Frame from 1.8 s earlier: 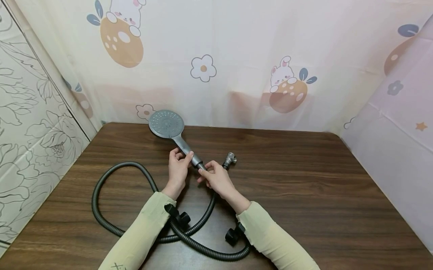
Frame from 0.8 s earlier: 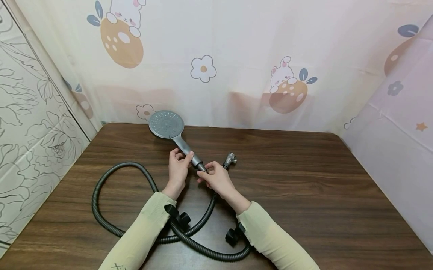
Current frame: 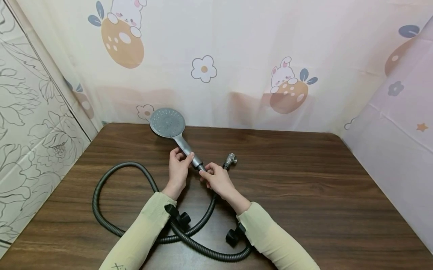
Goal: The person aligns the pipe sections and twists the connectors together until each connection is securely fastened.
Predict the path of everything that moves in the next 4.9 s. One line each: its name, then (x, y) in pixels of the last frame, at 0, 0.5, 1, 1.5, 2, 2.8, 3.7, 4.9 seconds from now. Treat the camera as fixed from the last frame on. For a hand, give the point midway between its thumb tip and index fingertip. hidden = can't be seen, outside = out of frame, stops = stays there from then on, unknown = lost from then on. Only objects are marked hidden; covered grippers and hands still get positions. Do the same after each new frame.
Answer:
gray handheld shower head: (175, 133) (176, 132) (178, 134) (178, 136) (178, 136) (179, 138) stops

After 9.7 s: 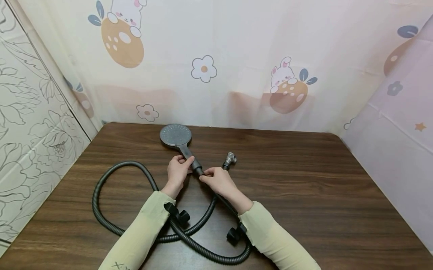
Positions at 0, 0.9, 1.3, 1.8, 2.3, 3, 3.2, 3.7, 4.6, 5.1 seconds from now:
right hand: (206, 178) (207, 178) (208, 177) (209, 176) (211, 175) (213, 174) (214, 174) (217, 172) (226, 162) (233, 156)

